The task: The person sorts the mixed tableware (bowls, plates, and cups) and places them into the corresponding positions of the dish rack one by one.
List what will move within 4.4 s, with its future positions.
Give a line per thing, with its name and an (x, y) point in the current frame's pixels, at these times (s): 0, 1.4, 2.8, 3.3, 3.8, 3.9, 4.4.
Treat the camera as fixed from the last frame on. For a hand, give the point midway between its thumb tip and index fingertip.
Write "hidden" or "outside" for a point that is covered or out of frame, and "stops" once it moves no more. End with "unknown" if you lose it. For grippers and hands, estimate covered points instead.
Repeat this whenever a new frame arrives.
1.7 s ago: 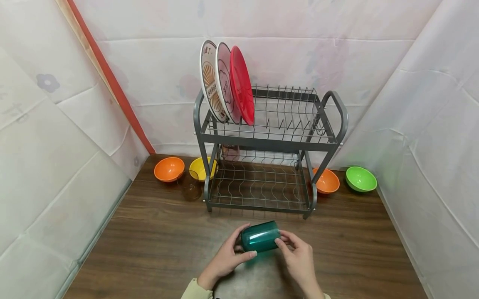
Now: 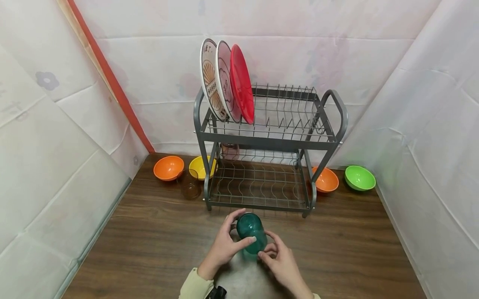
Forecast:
teal translucent cup: (251, 232) (256, 202) (261, 154) (261, 154) stops
left hand: (244, 224) (252, 198) (255, 145) stops
right hand: (255, 243) (254, 245) (254, 255) (258, 254) stops

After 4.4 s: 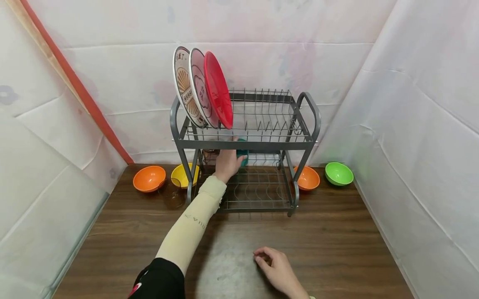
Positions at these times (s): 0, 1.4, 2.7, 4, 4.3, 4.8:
brown translucent cup: (174, 194) (174, 194) (173, 195) (170, 230) (179, 240) (201, 245)
left hand: (236, 146) (184, 211) (161, 201) (163, 218) (172, 223) (195, 230)
right hand: (248, 258) (269, 241) (256, 247) stops

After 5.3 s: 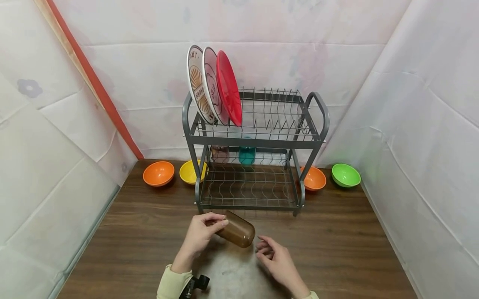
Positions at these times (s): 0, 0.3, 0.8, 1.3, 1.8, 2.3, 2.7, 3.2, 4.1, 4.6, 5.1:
brown translucent cup: (236, 229) (245, 230) (258, 231) (261, 234) (265, 230) (265, 227) (271, 215) (285, 197) (278, 166) (276, 156) (273, 154)
left hand: (220, 222) (227, 224) (237, 241) (243, 254) (249, 254) (254, 251) (248, 249) (228, 236) (221, 233) (235, 238) (235, 241)
right hand: (251, 247) (252, 243) (264, 231) (266, 227) (265, 224) (260, 224) (267, 213) (279, 196) (273, 169) (270, 150) (267, 144)

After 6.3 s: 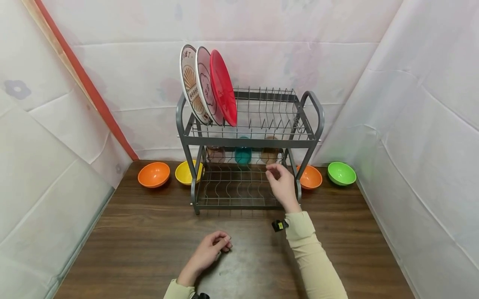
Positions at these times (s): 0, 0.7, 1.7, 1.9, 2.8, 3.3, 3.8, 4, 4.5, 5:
orange bowl: (310, 177) (310, 177) (310, 177) (309, 176) (311, 185) (315, 194) (309, 205) (308, 211) (301, 227) (265, 243)
left hand: (223, 239) (213, 228) (222, 230) (224, 232) (223, 235) (220, 236) (219, 234) (219, 233) (217, 226) (230, 229)
right hand: (260, 170) (270, 200) (303, 190) (302, 190) (298, 196) (300, 201) (306, 206) (307, 209) (299, 220) (264, 234)

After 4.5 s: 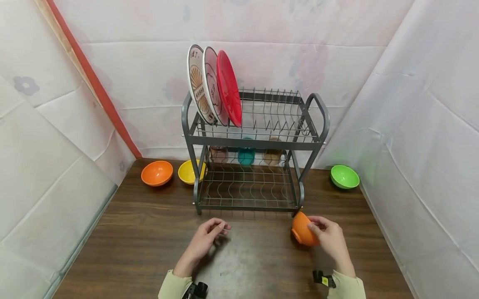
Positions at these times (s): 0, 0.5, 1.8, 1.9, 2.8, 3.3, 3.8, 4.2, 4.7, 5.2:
orange bowl: (304, 229) (268, 245) (251, 246) (251, 245) (261, 206) (272, 185) (274, 183) (277, 184) stops
left hand: (219, 226) (232, 230) (246, 240) (246, 239) (257, 208) (271, 197) (276, 196) (276, 197) (278, 199) (282, 199)
right hand: (301, 222) (266, 236) (255, 238) (255, 237) (260, 239) (251, 246) stops

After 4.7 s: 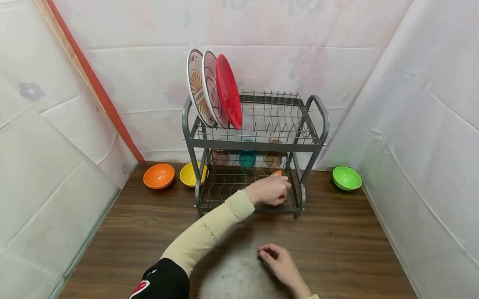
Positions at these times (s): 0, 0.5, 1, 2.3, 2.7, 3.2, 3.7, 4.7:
left hand: (279, 200) (283, 201) (286, 201) (274, 217) (267, 229) (248, 235) (223, 230) (210, 230)
right hand: (253, 253) (253, 252) (253, 252) (288, 228) (302, 215) (315, 205) (325, 194) (326, 196)

